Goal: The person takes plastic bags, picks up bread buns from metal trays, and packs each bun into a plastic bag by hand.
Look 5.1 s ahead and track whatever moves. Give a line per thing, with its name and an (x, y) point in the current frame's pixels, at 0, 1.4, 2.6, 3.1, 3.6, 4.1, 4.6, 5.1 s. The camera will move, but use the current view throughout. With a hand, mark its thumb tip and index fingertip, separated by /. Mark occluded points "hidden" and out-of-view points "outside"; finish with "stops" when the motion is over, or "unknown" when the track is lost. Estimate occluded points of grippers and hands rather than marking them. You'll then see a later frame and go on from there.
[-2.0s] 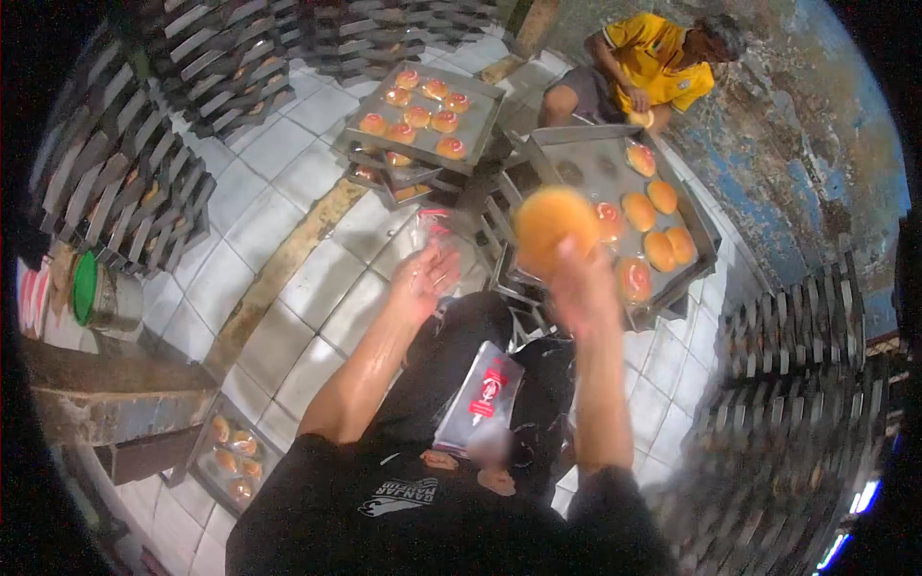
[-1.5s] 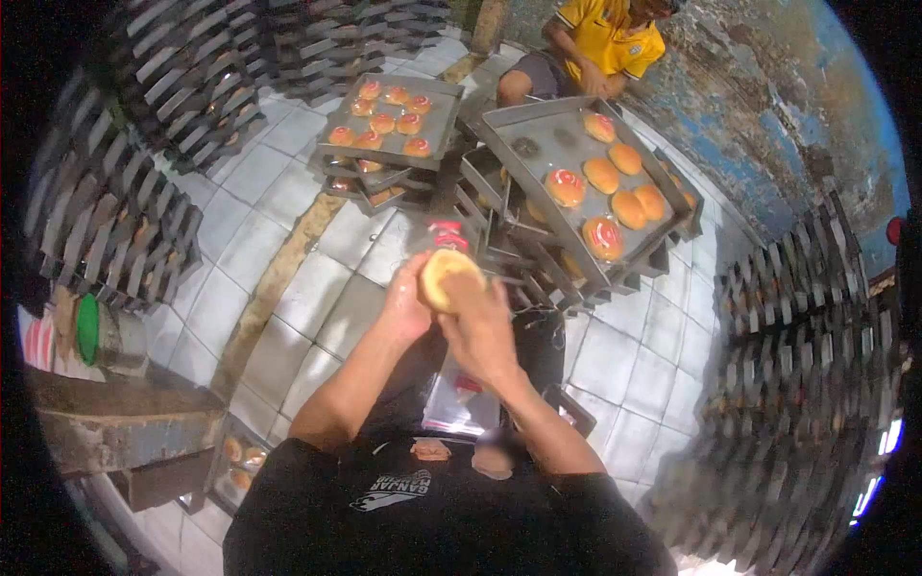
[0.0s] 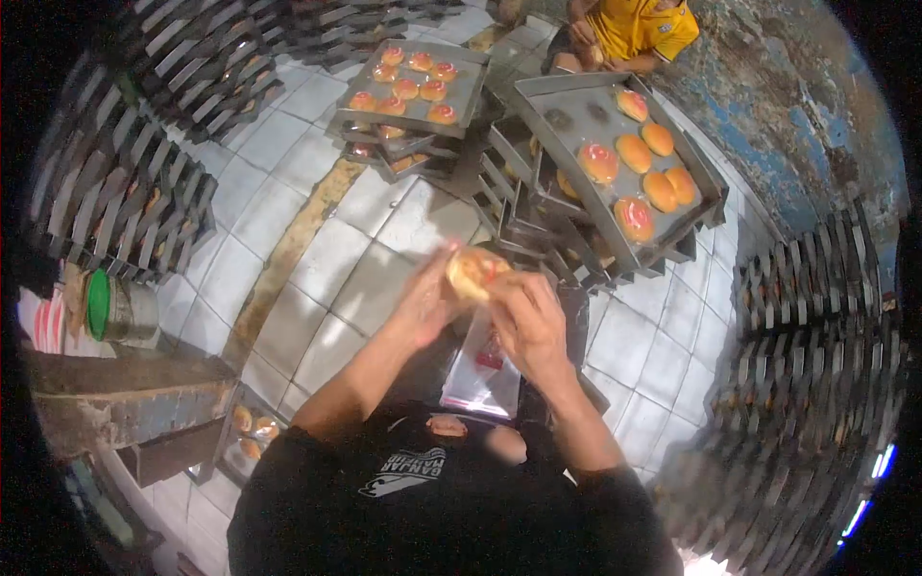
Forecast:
round golden bun: (477, 272) (432, 265) (568, 108) stops
round golden bun: (680, 184) (680, 184) (680, 184) (680, 184) (677, 179) (619, 217) (492, 272) (481, 229)
clear bag with red label: (477, 269) (430, 245) (569, 104) stops
clear bag with red label: (483, 372) (483, 372) (483, 372) (533, 357) (496, 261) (477, 216) (494, 242) (491, 230)
left hand: (445, 242)/(477, 244) (400, 213)/(414, 225) (515, 291)/(516, 259) (508, 354)/(506, 358) (475, 271)/(481, 288) (470, 221)/(479, 221) (480, 236)/(505, 244) (460, 223)/(490, 218)
right hand: (497, 294)/(503, 273) (525, 264)/(518, 276) (613, 195)/(621, 171) (597, 330)/(594, 320) (664, 171)/(666, 177) (646, 224)/(627, 203) (491, 305)/(507, 275) (502, 274)/(496, 242)

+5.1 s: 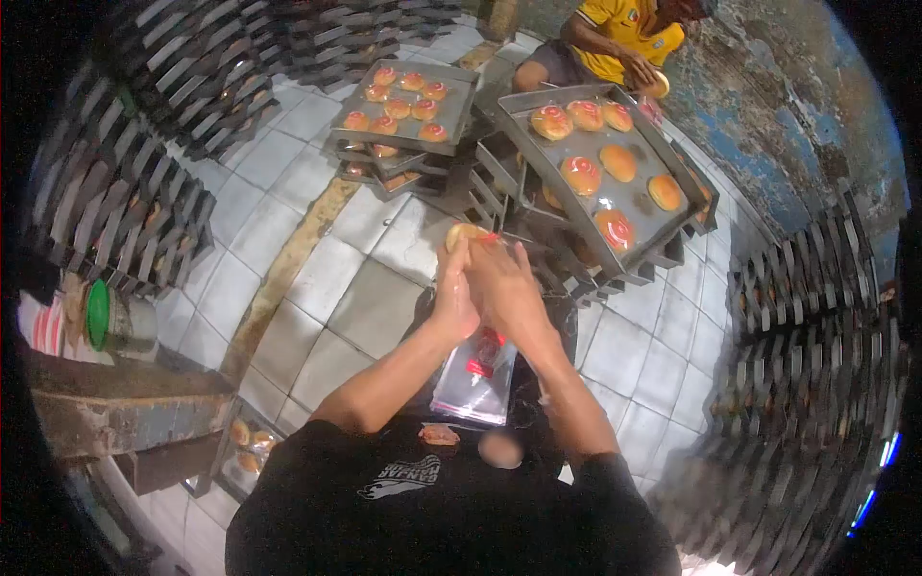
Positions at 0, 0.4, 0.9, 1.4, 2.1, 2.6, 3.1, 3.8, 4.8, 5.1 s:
round golden bun: (467, 240) (434, 239) (469, 303) (460, 308) (635, 202) stops
round golden bun: (664, 192) (664, 192) (664, 192) (664, 192) (664, 192) (664, 192) (664, 192) (664, 192) (501, 288) (502, 278)
clear bag with red label: (477, 240) (437, 238) (472, 298) (461, 306) (637, 199) stops
clear bag with red label: (477, 374) (477, 374) (477, 374) (477, 374) (477, 374) (477, 374) (477, 374) (483, 296) (484, 218) (493, 244)
left hand: (445, 233)/(475, 229) (406, 226)/(445, 222) (455, 253)/(467, 262) (423, 298)/(428, 309) (531, 510)/(680, 500) (551, 508)/(661, 512) (425, 308)/(424, 288) (480, 314)/(484, 313) (490, 221)/(492, 228) (483, 247)/(504, 253)
right hand: (486, 281)/(479, 250) (465, 385)/(476, 375) (499, 267)/(500, 279) (489, 327)/(485, 343) (574, 292)/(602, 261) (542, 339)/(561, 308) (592, 368)/(596, 363) (632, 197)/(628, 185) (507, 319)/(508, 289) (502, 308)/(509, 274)

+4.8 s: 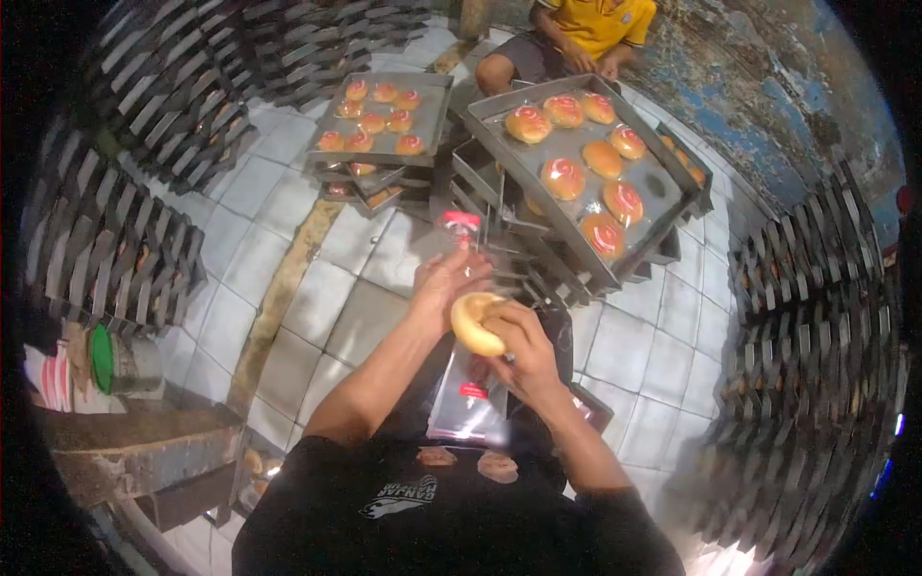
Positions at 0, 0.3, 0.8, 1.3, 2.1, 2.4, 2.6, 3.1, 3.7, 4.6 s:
round golden bun: (478, 323) (480, 311) (462, 269) (455, 276) (426, 262) (450, 281) (415, 272) (463, 320) (461, 335) (449, 305)
clear bag with red label: (461, 240) (471, 271) (469, 265) (457, 270) (428, 258) (452, 277) (417, 269) (464, 316) (463, 320) (453, 299)
left hand: (465, 246)/(469, 251) (458, 276)/(482, 279) (439, 269)/(469, 257) (419, 267)/(461, 253) (375, 250)/(423, 235) (409, 263)/(458, 256) (375, 259)/(423, 248) (437, 290)/(450, 291) (419, 274)/(439, 284) (404, 270)/(425, 275)
right hand: (490, 350)/(486, 322) (483, 341)/(485, 308) (471, 312)/(457, 276) (466, 319)/(471, 309) (446, 469)/(448, 460) (443, 356)/(455, 355) (457, 393)/(457, 372) (485, 308)/(491, 305) (496, 297)/(497, 302) (496, 293)/(499, 293)

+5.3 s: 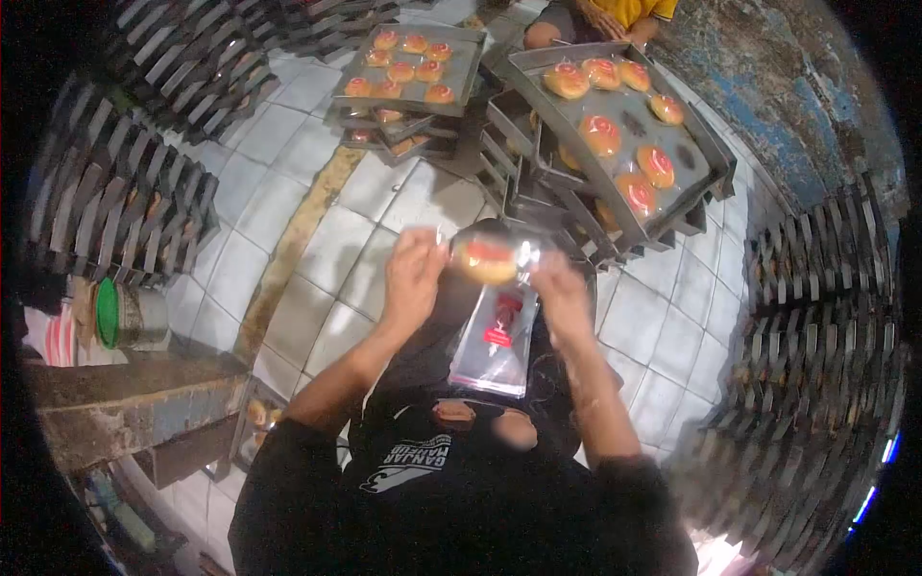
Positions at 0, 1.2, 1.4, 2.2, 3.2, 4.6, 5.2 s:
round golden bun: (486, 259) (475, 57) stops
round golden bun: hidden hidden (581, 144) (598, 156) (487, 205) (476, 265) (584, 141)
clear bag with red label: (487, 256) (474, 56) stops
clear bag with red label: (497, 334) (528, 246) (497, 228) (462, 179) (491, 204) (477, 262) (584, 138)
left hand: (441, 250)/(445, 264) (515, 281)/(518, 279) (481, 241)/(494, 250) (455, 187)/(469, 189) (465, 195)/(492, 189) (438, 258)/(447, 266) (479, 320)/(498, 308)
right hand: (533, 268)/(526, 275) (623, 327)/(620, 328) (619, 275)/(617, 274) (585, 175)/(607, 146) (507, 255)/(498, 223) (507, 284)/(495, 296) (520, 315)/(528, 291)

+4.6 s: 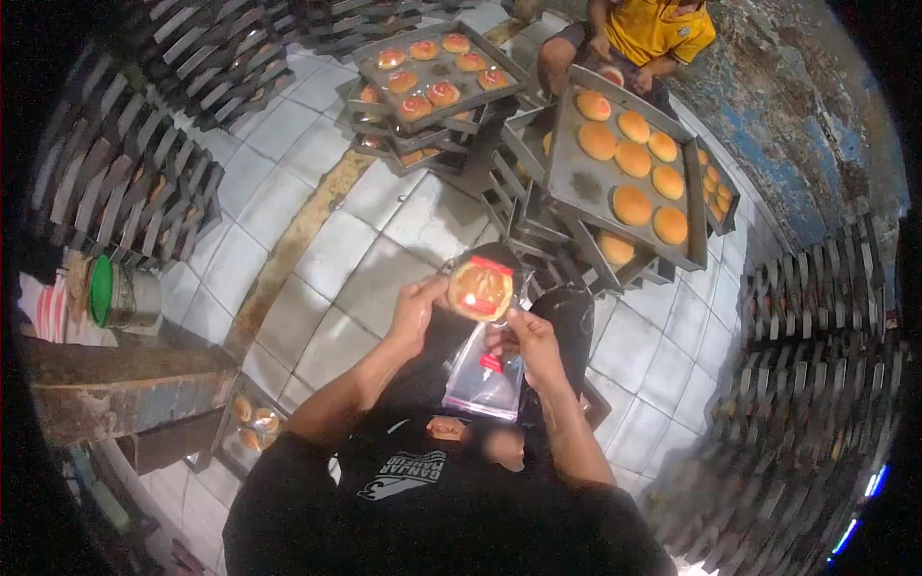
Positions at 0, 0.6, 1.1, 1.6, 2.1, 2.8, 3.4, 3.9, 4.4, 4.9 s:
round golden bun: (480, 288) (597, 175) stops
round golden bun: (631, 204) (631, 204) (631, 204) (623, 206) (549, 287) (492, 237) (440, 223) (495, 295) (475, 297) (631, 204)
clear bag with red label: (481, 285) (597, 172) stops
clear bag with red label: (487, 370) (487, 370) (504, 276) (478, 249) (516, 220) (497, 234) (441, 220) (497, 291) (475, 294) (633, 200)
left hand: (443, 279)/(451, 288) (479, 344)/(499, 334) (494, 292)/(499, 300) (465, 261)/(479, 266) (516, 223)/(535, 236) (473, 227)/(497, 225) (408, 211)/(453, 206) (485, 247)/(497, 256) (440, 294)/(443, 303) (501, 321)/(488, 300)
right hand: (509, 311)/(496, 321) (520, 343)/(531, 320) (639, 243)/(644, 237) (621, 214)/(637, 202) (542, 307)/(560, 290) (495, 297)/(496, 261) (482, 391)/(490, 371) (531, 274)/(531, 268) (508, 316)/(498, 327) (604, 305)/(629, 283)

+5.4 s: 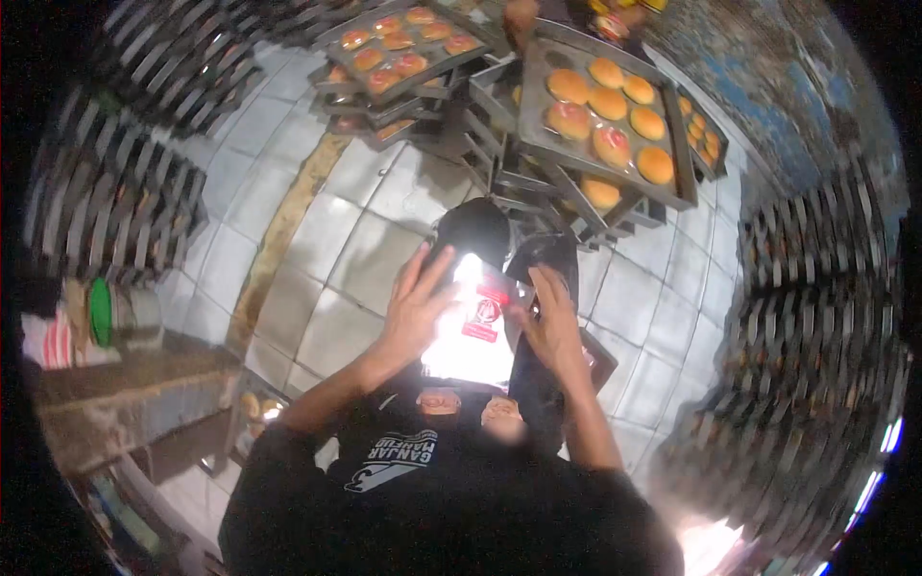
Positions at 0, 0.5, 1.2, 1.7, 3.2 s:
round golden bun: (655, 164) (655, 164) (643, 158) (530, 220) (468, 233)
clear bag with red label: (477, 323) (523, 280) (475, 175) (502, 151) (469, 231)
left hand: (456, 303)/(462, 275) (486, 251)/(490, 263) (459, 196)/(472, 201) (485, 167)/(500, 174) (440, 194)/(465, 196)
right hand: (518, 308)/(534, 275) (619, 264)/(618, 273) (638, 158)/(660, 152) (530, 251)/(532, 218) (502, 221)/(499, 213)

